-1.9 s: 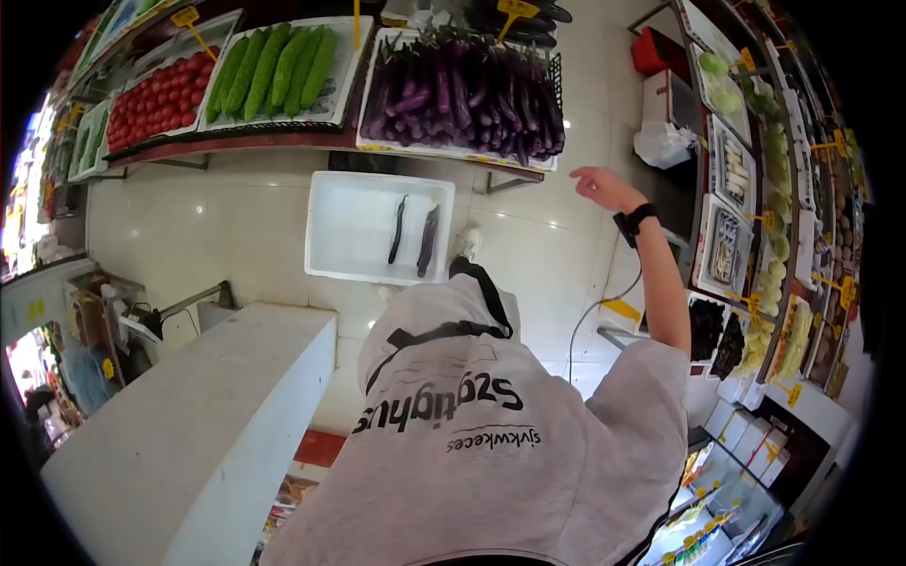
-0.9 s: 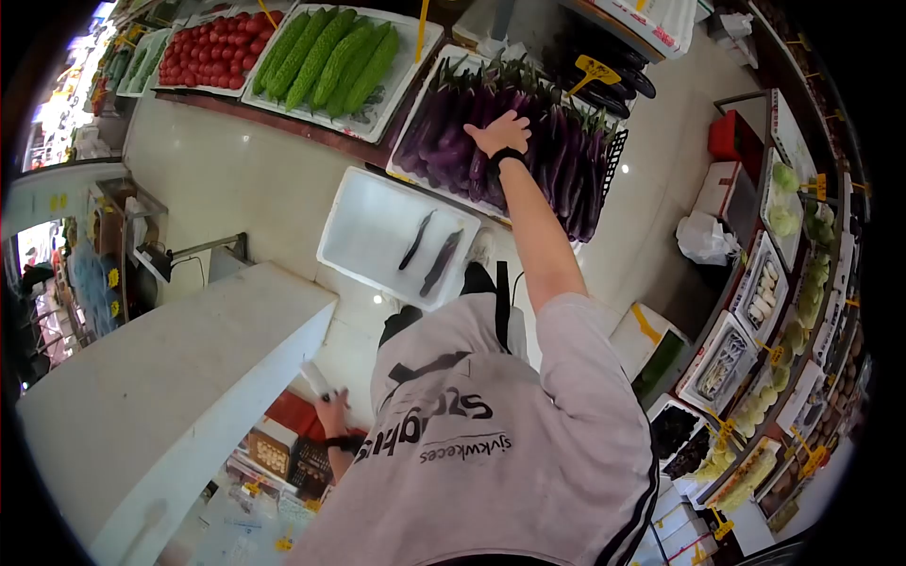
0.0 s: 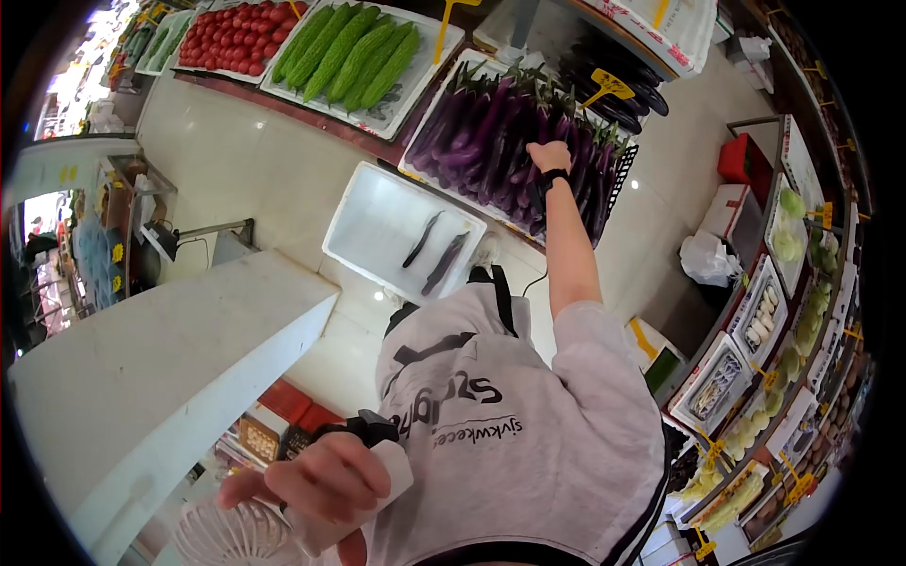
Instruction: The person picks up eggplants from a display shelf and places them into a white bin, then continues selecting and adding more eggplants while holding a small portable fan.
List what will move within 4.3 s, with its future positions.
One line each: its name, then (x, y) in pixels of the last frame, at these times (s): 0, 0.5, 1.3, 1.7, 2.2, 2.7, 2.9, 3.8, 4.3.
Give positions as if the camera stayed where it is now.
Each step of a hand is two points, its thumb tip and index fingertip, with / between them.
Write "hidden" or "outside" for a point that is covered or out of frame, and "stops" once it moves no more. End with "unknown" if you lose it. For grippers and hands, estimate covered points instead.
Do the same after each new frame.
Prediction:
white portable fan: (287, 524) (217, 379) (205, 360) (259, 311) (289, 305) (325, 299) (341, 296) (371, 292) (358, 310)
bunch of purple eggplants: (539, 153) (549, 162) (408, 252) (419, 254) (439, 246) (426, 238) stops
left hand: (377, 557)/(233, 487) (223, 429)/(261, 372) (252, 390)/(207, 329) (283, 333)/(259, 293) (328, 299)/(308, 267) (336, 301)/(314, 264) (334, 311)/(307, 267) (363, 317)/(318, 262) (362, 346)/(316, 291)
right hand: (533, 149)/(554, 151) (539, 147)/(544, 150) (419, 283)/(419, 252) (412, 265)/(427, 261) (431, 249)/(438, 252) (428, 253)/(433, 250) (448, 257)/(451, 252) (593, 197)/(609, 212) (579, 175)/(597, 184)

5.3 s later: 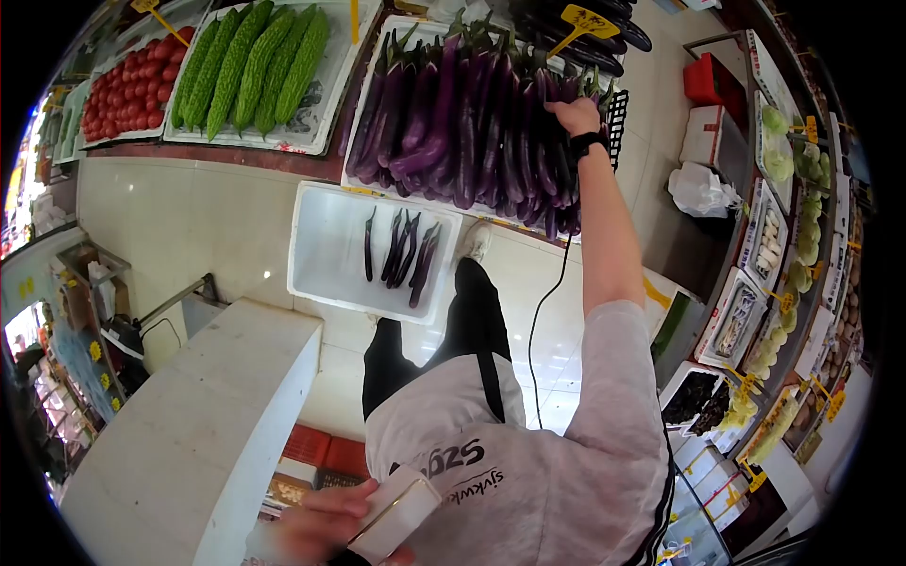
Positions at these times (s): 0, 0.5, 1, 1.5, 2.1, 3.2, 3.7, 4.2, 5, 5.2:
white portable fan: (374, 535) (370, 540) (367, 539) (385, 552) (341, 560) (319, 345) (334, 336) (319, 463) outside outside
bunch of purple eggplants: (572, 134) (569, 122) (565, 123) (573, 121) (550, 127) (405, 260) (411, 256) stops
bunch of purple eggplants: hidden hidden hidden hidden hidden hidden hidden (499, 124) (479, 123) (487, 113)
left hand: (352, 545)/(319, 532) (359, 555)/(325, 541) (403, 548)/(332, 528) (448, 550)/(350, 539) (413, 559)/(313, 542) (327, 365)/(291, 333) (339, 357)/(302, 324) (333, 474)/(259, 429) outside/(240, 555) outside/(241, 560)
right hand: (551, 106)/(570, 112) (552, 91)/(559, 92) (542, 103)/(572, 102) (551, 105)/(555, 95) (530, 100)/(540, 88) (400, 253)/(411, 258) (414, 252)/(415, 257) (410, 266)/(409, 260) (456, 106)/(509, 102) (464, 106)/(490, 107)

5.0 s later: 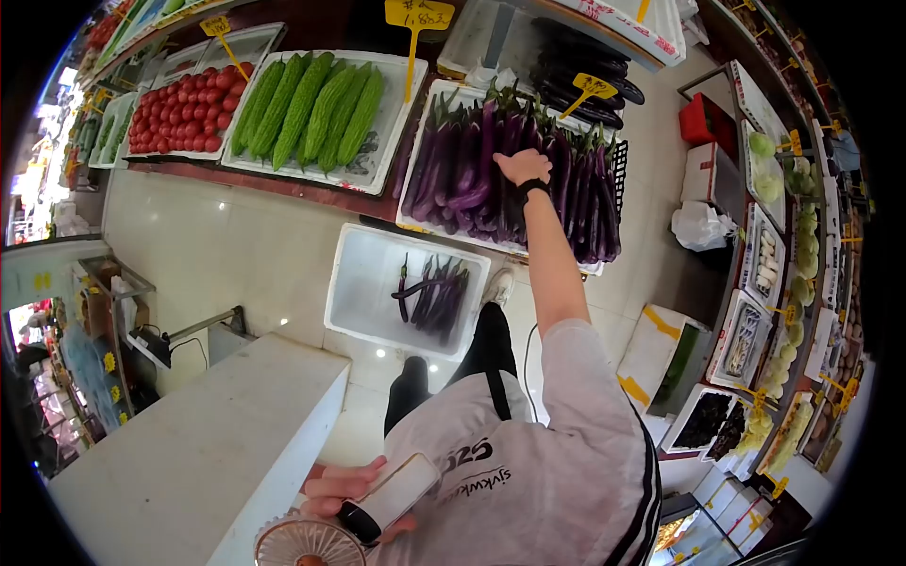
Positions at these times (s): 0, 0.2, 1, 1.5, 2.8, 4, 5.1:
white portable fan: (348, 525) (350, 529) (389, 540) (396, 549) (361, 378) (356, 450) (334, 499)
bunch of purple eggplants: (514, 173) (519, 165) (517, 156) (521, 157) (444, 310) (449, 291) (449, 291)
left hand: (421, 521)/(331, 494) (425, 524)/(333, 498) (460, 528)/(374, 510) (466, 536)/(380, 526) (375, 397)/(350, 364) (426, 464)/(347, 405) (415, 496)/(312, 463)
right hand: (499, 158)/(537, 155) (504, 158)/(521, 160) (499, 143)/(508, 145) (510, 137)/(514, 135) (432, 299)/(441, 305) (502, 228)/(501, 218) (532, 219)/(564, 206)

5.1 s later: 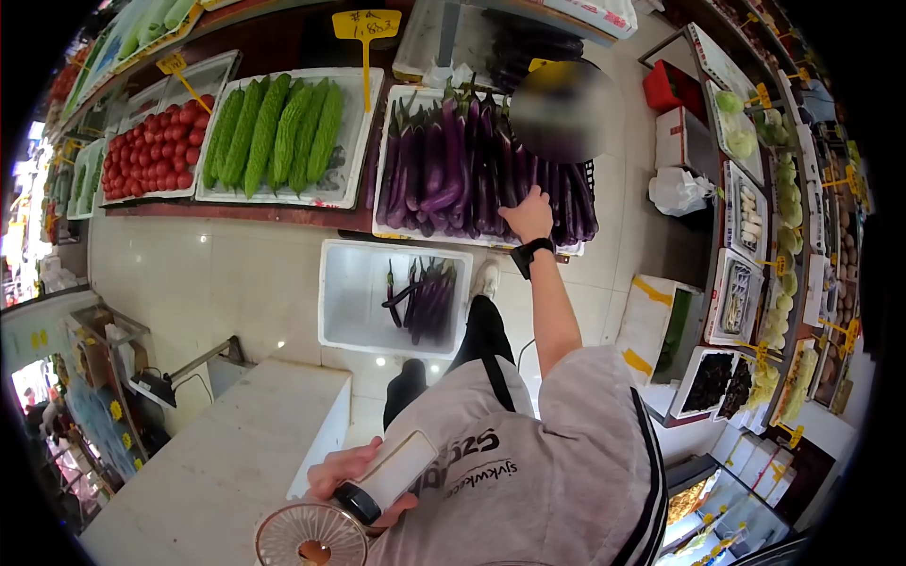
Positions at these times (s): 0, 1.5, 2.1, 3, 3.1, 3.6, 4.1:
white portable fan: (345, 509) (378, 367) (376, 422) outside outside outside outside
bunch of purple eggplants: (521, 184) (429, 303) stops
left hand: (422, 497)/(318, 479) (405, 376)/(368, 360) (428, 436)/(370, 398) (451, 557)/(352, 545) (452, 555)/(353, 545) outside (561, 543)/(503, 541)
right hand: (504, 211)/(534, 193) (424, 320)/(441, 314) (458, 300)/(463, 297) (453, 166)/(469, 162) (462, 171)/(475, 164) (556, 215)/(573, 201) (580, 203)/(586, 202)

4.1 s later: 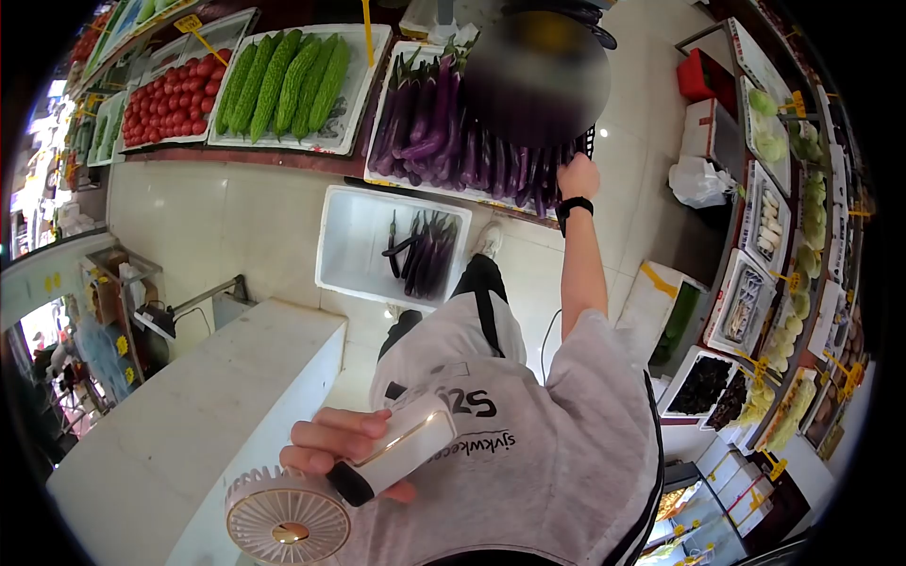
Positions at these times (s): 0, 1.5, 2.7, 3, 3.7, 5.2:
white portable fan: (335, 490) (306, 475) (315, 459) (319, 450) (322, 445) (290, 339)
bunch of purple eggplants: (569, 160) (565, 150) (570, 158) (562, 168) (551, 150) (421, 260)
left hand: (419, 497)/(322, 454) (395, 482)/(292, 433) (394, 475)/(304, 413) (401, 471)/(312, 405) (400, 472)/(299, 404) (317, 354)/(280, 327)
right hand: (568, 165)/(575, 165) (556, 178)/(557, 153) (566, 175)/(590, 162) (546, 189)/(581, 169) (526, 181)/(570, 165) (405, 279)/(429, 269)

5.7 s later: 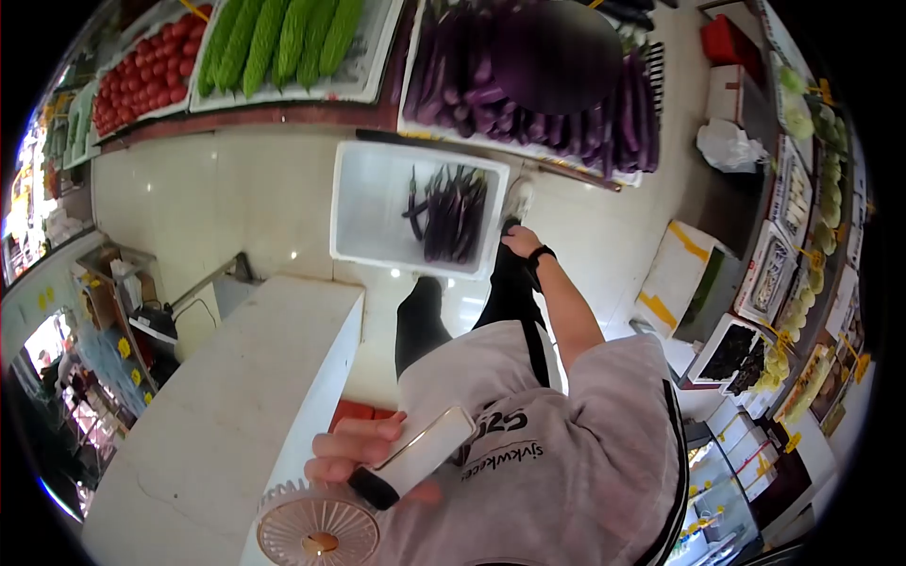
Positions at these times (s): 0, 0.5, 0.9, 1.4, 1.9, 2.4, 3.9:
white portable fan: (360, 498) outside outside outside outside outside outside
single purple eggplant: hidden hidden hidden hidden hidden (616, 110) (605, 94)
left hand: (440, 496)/(336, 462) outside unknown
right hand: (502, 240)/(509, 235) (607, 238)/(610, 228) (627, 134)/(626, 113) (631, 149)/(629, 121) (626, 182)/(626, 156) (614, 187)/(614, 163) (595, 96)/(610, 98)

